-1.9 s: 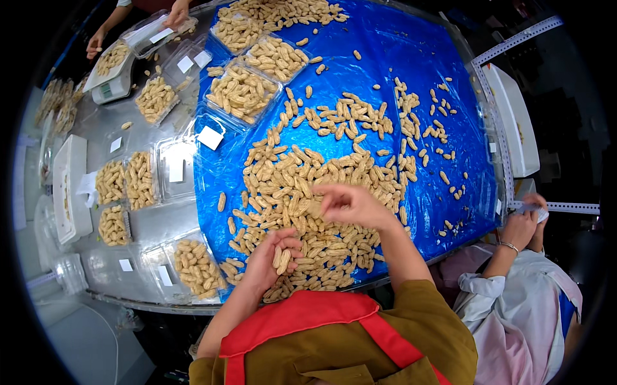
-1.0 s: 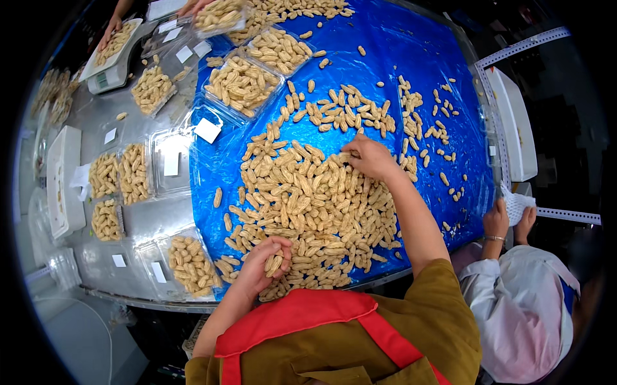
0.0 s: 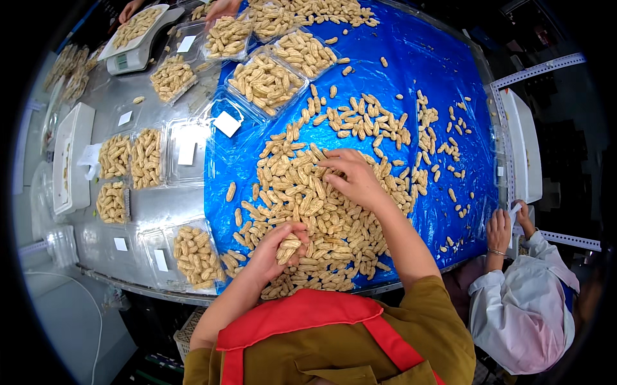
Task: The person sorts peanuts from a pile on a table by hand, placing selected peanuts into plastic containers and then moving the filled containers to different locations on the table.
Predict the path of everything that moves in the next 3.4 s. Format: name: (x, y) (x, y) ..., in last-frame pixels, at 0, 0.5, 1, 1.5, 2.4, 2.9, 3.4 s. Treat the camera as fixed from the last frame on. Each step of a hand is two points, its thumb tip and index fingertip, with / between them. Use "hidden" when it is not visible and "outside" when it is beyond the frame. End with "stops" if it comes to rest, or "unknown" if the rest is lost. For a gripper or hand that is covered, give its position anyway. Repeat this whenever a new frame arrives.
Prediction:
handful of peanuts: (288, 248) (281, 259) (280, 255) (280, 254) (283, 248) (275, 249) (276, 253)
peanut in shell: hidden (359, 126) (356, 125) (363, 133) (293, 210) hidden hidden
left hand: (288, 226)/(302, 228) (289, 240)/(298, 234) (283, 237)/(295, 234) (282, 237)/(296, 234) (278, 221)/(297, 219) (273, 231)/(289, 229) (273, 234)/(285, 237)
right hand: (329, 180)/(323, 166) (359, 134)/(360, 125) (361, 118)/(354, 115) (370, 124)/(359, 121) (301, 199)/(292, 192) (337, 128)/(334, 121) (327, 138)/(327, 131)

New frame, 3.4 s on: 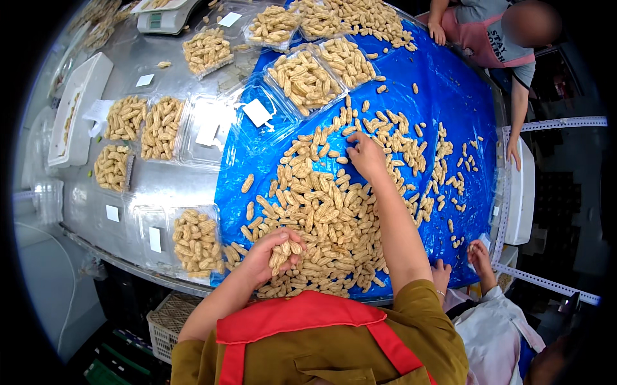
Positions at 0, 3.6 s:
right hand: (349, 149)/(350, 142) (355, 130)/(358, 122)

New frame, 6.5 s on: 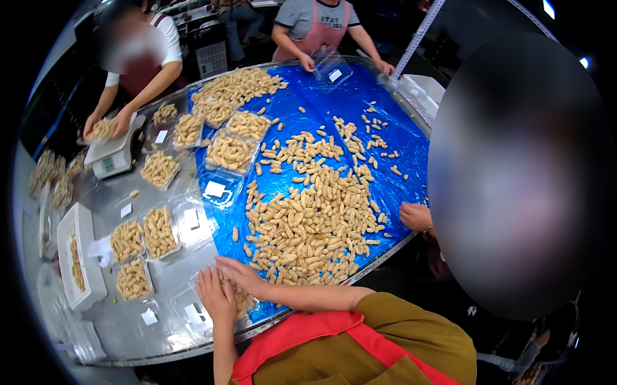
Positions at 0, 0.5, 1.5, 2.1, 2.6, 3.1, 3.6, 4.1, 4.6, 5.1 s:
clear clamshell container of peanuts: (234, 294) (234, 294) (226, 293) (222, 289) (211, 273) (169, 249) (108, 222) (99, 206) (107, 206) (105, 208)
left hand: (225, 286)/(210, 269) (191, 315)/(173, 302) (189, 335)/(184, 325) (211, 322)/(207, 310) (206, 306)/(196, 293) (166, 288)/(159, 270) (115, 260)/(108, 247) (101, 236)/(97, 228) (104, 233)/(102, 228) (95, 239)/(98, 239)
right hand: (223, 271)/(216, 260) (254, 272)/(249, 262) (254, 287)/(246, 270) (248, 285)/(240, 267) (238, 267)/(230, 248) (206, 240)/(196, 226) (229, 250)/(221, 242) (239, 249)/(234, 241) (236, 252)/(231, 244) (238, 247)/(232, 239)

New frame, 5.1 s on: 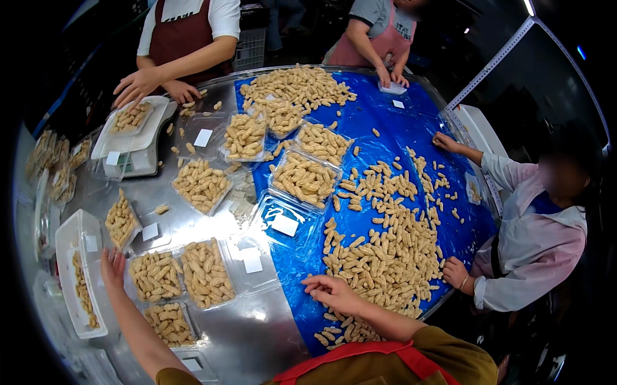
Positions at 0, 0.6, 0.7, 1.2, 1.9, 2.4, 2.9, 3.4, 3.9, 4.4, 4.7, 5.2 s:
clear clamshell container with white label: hidden (452, 136) (452, 136) (452, 136) (452, 136) (436, 134) (414, 131) (292, 287) (260, 347) stops
white foam net liner: (117, 280) (117, 280) (117, 280) (117, 280) (117, 280) (117, 280) (117, 280) (117, 280) (117, 280) (108, 310) (243, 374) (274, 378)
left hand: (104, 249)/(107, 247) (99, 247)/(103, 247) (97, 250)/(100, 250) (111, 295)/(106, 283) (221, 379)/(206, 374) (242, 377)/(232, 371) (249, 384)/(242, 377) (169, 361)/(169, 356) (131, 305)/(124, 295) (106, 321)/(100, 314) (226, 377)/(221, 372) (248, 383)/(239, 365)
right hand: (313, 294)/(303, 282) (392, 232)/(388, 229) (407, 223)/(403, 222) (447, 191)/(441, 193) (431, 169)/(433, 163) (433, 155)/(427, 156) (444, 144)/(444, 147) (365, 309)/(369, 313) (324, 359)/(321, 353) (312, 354)/(309, 348) (257, 384)/(241, 347) (274, 369)/(271, 359)

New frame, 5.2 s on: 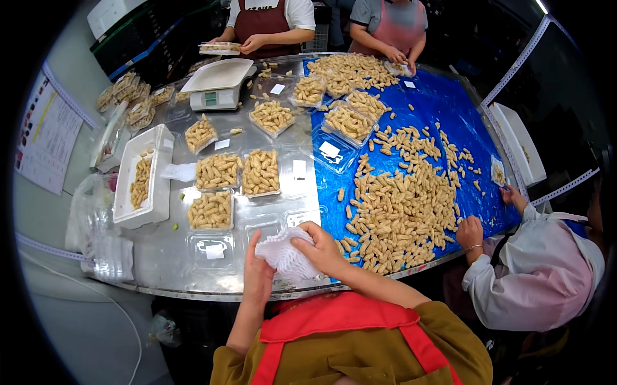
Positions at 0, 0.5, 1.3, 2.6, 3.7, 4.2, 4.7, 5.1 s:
clear clamshell container with white label: (281, 227) (281, 227) (281, 227) (281, 227) (281, 227) (290, 237) (352, 164) (424, 103)
white foam net liner: (287, 255) (264, 279) (267, 248) (262, 233) (269, 238) (269, 238) (326, 160) (413, 92)
left hand: (263, 252)/(262, 237) (240, 267)/(240, 265) (256, 236)/(250, 233) (265, 248)/(266, 232) (282, 251)/(278, 227) (276, 249)/(269, 228) (298, 224)/(286, 196) (321, 236)/(316, 216)
right hand: (290, 244)/(291, 236) (282, 272)/(276, 257) (274, 255)/(267, 240) (278, 254)/(274, 253) (326, 251)/(333, 230) (323, 240)/(324, 230) (388, 167)/(381, 162) (436, 122)/(432, 125)

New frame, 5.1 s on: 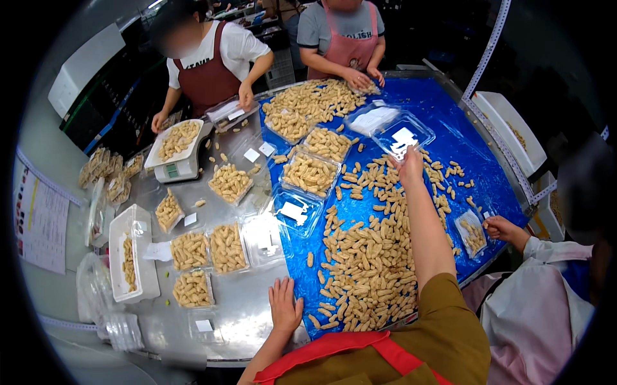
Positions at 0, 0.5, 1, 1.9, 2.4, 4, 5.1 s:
white foam net liner: (373, 119) (384, 128) stops
right hand: (408, 146)/(405, 148) (373, 185)/(376, 177) (356, 183)/(356, 180) (335, 202)/(339, 187) (357, 237)/(359, 237) (368, 253)/(364, 238) (395, 275)/(401, 262)

